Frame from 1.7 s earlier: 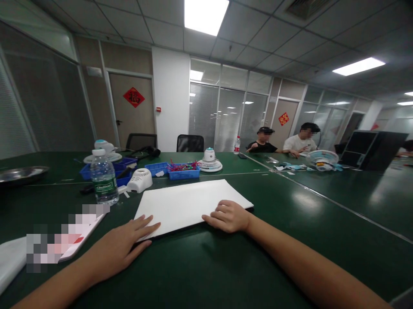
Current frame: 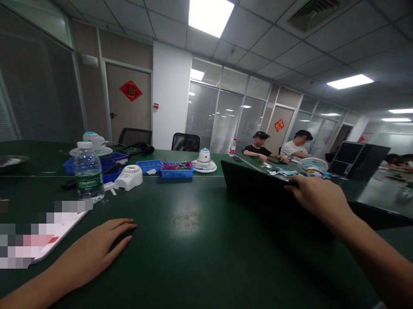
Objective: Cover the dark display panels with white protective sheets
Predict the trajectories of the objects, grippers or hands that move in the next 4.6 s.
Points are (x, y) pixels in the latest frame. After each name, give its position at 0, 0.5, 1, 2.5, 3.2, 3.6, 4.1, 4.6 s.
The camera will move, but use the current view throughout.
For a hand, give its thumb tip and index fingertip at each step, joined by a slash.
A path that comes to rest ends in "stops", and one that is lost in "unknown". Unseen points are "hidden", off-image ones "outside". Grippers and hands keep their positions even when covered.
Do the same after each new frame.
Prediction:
dark display panel: (287, 197) (295, 194) (222, 217) (171, 219) (171, 219) hidden hidden hidden
translucent protective sheet: (178, 207) (178, 207) (178, 207) (224, 205) (182, 214) (183, 216) hidden hidden
opaque white sheet: hidden hidden hidden (289, 209) (295, 209) (278, 200) (187, 214) (179, 213)
translucent protective sheet: hidden hidden hidden hidden hidden (322, 226) (322, 226) (293, 209)
left hand: (129, 239)/(135, 226) (127, 238)/(135, 225) (113, 218)/(129, 212) (130, 250)/(134, 206) (132, 243)/(138, 225) (128, 242)/(139, 222) (127, 247)/(134, 216) (124, 241)/(136, 224)
right hand: (289, 187)/(292, 183) (289, 185)/(287, 181) (249, 242)/(234, 228) (212, 221)/(213, 222) (261, 202)/(265, 199) (249, 195)/(252, 194) (200, 239)/(198, 235) (253, 199)/(255, 195)

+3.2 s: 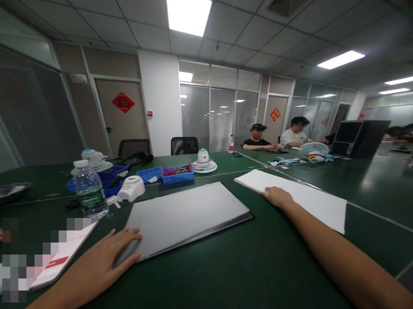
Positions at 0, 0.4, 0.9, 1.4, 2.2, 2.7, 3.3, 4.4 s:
opaque white sheet: (296, 197) (276, 190) (187, 218) (180, 218) (180, 218) hidden hidden hidden
translucent protective sheet: hidden (323, 210) (323, 210) (293, 197) (208, 210) (179, 218) (181, 217) hidden
translucent protective sheet: hidden hidden hidden hidden (289, 197) (289, 197) (292, 197) (205, 211)
left hand: (136, 254)/(141, 235) (132, 253)/(142, 232) (132, 258)/(136, 226) (129, 253)/(139, 234) (132, 261)/(137, 228) (130, 261)/(137, 242) (127, 263)/(135, 247) (128, 264)/(137, 236)
right hand: (262, 195)/(266, 191) (249, 189)/(251, 188) (202, 240)/(201, 236) (253, 192)/(255, 188) (204, 239)/(200, 230) (221, 215)/(219, 209) (257, 191)/(265, 182) (205, 246)/(197, 224)

